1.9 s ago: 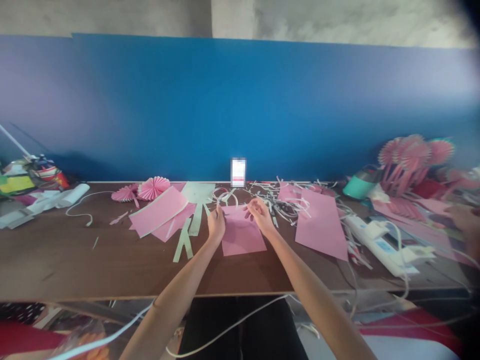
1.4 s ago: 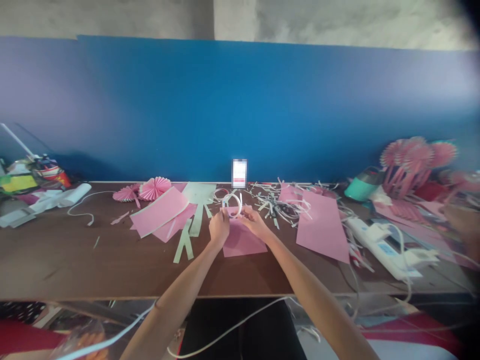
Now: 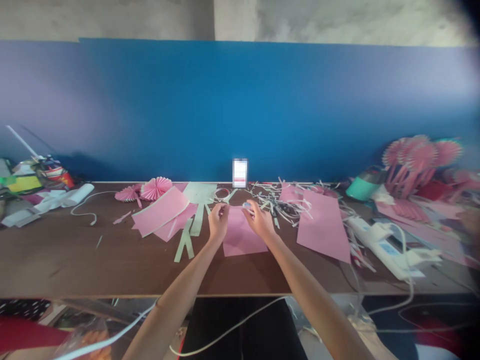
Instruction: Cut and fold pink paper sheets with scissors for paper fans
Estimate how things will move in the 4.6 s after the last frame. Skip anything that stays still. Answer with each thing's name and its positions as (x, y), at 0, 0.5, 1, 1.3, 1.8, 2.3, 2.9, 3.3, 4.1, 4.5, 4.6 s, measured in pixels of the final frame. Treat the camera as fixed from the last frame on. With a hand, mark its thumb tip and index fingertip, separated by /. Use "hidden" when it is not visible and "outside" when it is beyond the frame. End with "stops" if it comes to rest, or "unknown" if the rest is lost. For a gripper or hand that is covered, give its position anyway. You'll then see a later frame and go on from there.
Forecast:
pink paper sheet: (244, 232) (244, 232) (244, 231) (249, 224) (255, 228) (251, 231) stops
roll of white double-sided tape: (248, 210) (248, 214) (247, 215) (252, 211) (248, 215) (245, 218) (245, 218) (251, 228) (261, 248) (268, 255) (270, 258)
left hand: (228, 207)/(230, 208) (223, 205)/(226, 209) (224, 221)/(230, 209) (233, 226)/(233, 217) (236, 223)/(232, 219) (228, 213)/(231, 211) (228, 210)/(227, 205) (225, 214)/(223, 207) (223, 221)/(225, 214) stops
right hand: (244, 212)/(246, 202) (242, 217)/(235, 214) (249, 209)/(243, 205) (255, 205)/(250, 201) (251, 209)/(245, 205) (244, 214)/(239, 211) (245, 213)/(239, 210) (242, 220)/(239, 222) (252, 237)/(250, 244) (260, 244)/(257, 252) (261, 246)/(258, 254)

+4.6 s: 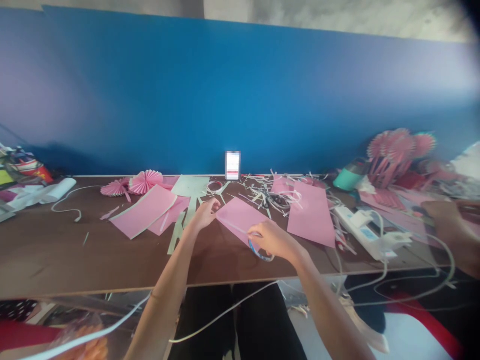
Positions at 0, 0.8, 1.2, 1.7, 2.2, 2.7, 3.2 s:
roll of white double-sided tape: (262, 247) (276, 257) (278, 261) (280, 261) (281, 261) (280, 261) (276, 257)
left hand: (217, 214)/(220, 207) (214, 214)/(220, 205) (214, 213)/(221, 205) (214, 209)/(219, 208) (220, 216)/(216, 216) (218, 214)/(216, 216) (217, 207)/(217, 207)
right hand: (254, 237)/(251, 244) (264, 247)/(265, 254) (266, 249)/(270, 259) (265, 250)/(268, 259) (266, 249)/(269, 258) (264, 249)/(267, 257) (263, 245)/(264, 253)

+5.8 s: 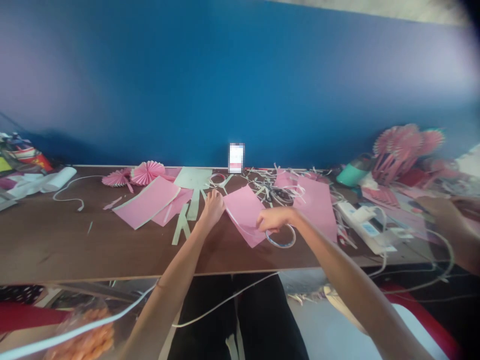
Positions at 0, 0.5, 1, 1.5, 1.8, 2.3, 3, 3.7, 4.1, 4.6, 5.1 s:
roll of white double-sided tape: (281, 234) (273, 212) (264, 190) (255, 171) (254, 165) (252, 163) (252, 148) (250, 162) (249, 164) (273, 178) (295, 216)
right hand: (264, 231)/(262, 234) (262, 201)/(260, 204) (255, 179)/(255, 183) (253, 154)/(250, 160) (251, 150)/(250, 155) (250, 149)/(247, 154) (255, 131)/(250, 135) (250, 145)/(246, 149) (250, 144)/(246, 150) (274, 161)/(269, 164) (284, 203)/(277, 206)

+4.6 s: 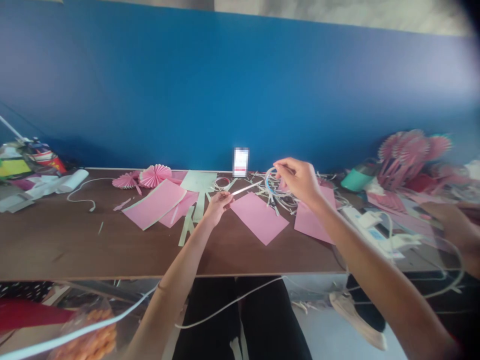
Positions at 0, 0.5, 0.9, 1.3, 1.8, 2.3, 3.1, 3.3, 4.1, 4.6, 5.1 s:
roll of white double-sided tape: (277, 182) (299, 219) (304, 230) (294, 244) (292, 247) (290, 251) (290, 251) (290, 250) (290, 251) (291, 252) (290, 254)
left hand: (232, 197)/(230, 195) (230, 202)/(229, 199) (230, 205)/(229, 203) (232, 204)/(230, 201) (231, 204)/(232, 198) (234, 202)/(235, 200) (233, 204)/(234, 205) (231, 205)/(234, 206) (229, 205)/(231, 203) (238, 216)/(238, 213) (255, 231)/(237, 209)
right hand: (278, 165)/(273, 168) (288, 206)/(281, 209) (290, 218)/(284, 220) (278, 235)/(277, 244) unknown

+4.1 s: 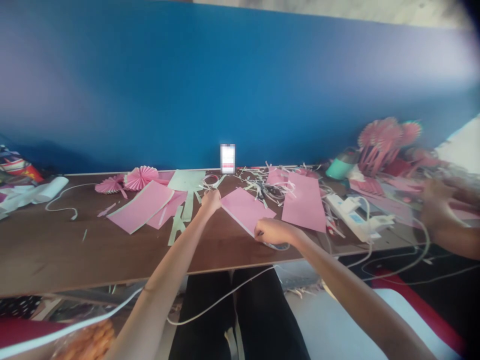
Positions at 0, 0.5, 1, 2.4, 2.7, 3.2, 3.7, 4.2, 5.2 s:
pink paper sheet: (247, 211) (247, 211) (247, 211) (249, 223) (251, 223) (252, 227) (226, 203) (229, 210) (240, 221)
roll of white double-sided tape: (276, 241) (277, 242) (276, 245) (275, 232) (275, 232) (277, 224) (278, 215) (274, 220) (291, 223)
left hand: (218, 202)/(220, 201) (226, 212)/(226, 209) (244, 225)/(225, 205) (251, 219)/(252, 219) (252, 221)/(250, 224) (245, 218)/(246, 221) (234, 207)/(239, 203) (248, 234)/(252, 233) (250, 239)/(253, 228)
right hand: (261, 238)/(260, 244) (262, 238)/(261, 245) (264, 239)/(264, 247) (259, 219)/(257, 221) (259, 222)/(261, 226) (259, 213)/(261, 215) (269, 198)/(271, 203) (266, 205)/(270, 204) (279, 204)/(279, 206)

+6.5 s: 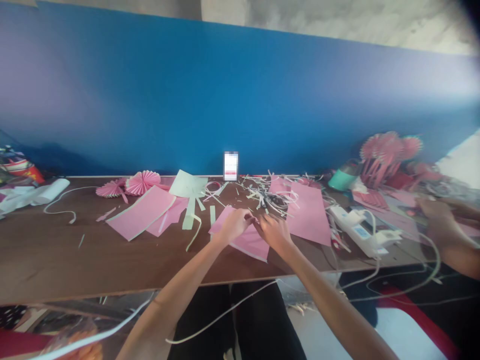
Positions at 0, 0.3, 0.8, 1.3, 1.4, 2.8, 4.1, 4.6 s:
roll of white double-sided tape: hidden hidden hidden hidden hidden (262, 217) (269, 221) (281, 230)
left hand: (255, 218)/(253, 224) (242, 211)/(244, 214) (227, 206)/(230, 206) (221, 204)/(226, 205) (215, 202)/(221, 200) (237, 203)/(238, 207) (226, 200)/(222, 196) (231, 205)/(231, 199)
right hand: (258, 221)/(259, 222) (252, 215)/(254, 216) (249, 215)/(249, 216) (248, 217)/(249, 219) (248, 218)/(248, 219) (251, 212)/(249, 208) (264, 215)/(259, 217) (274, 222)/(271, 226)

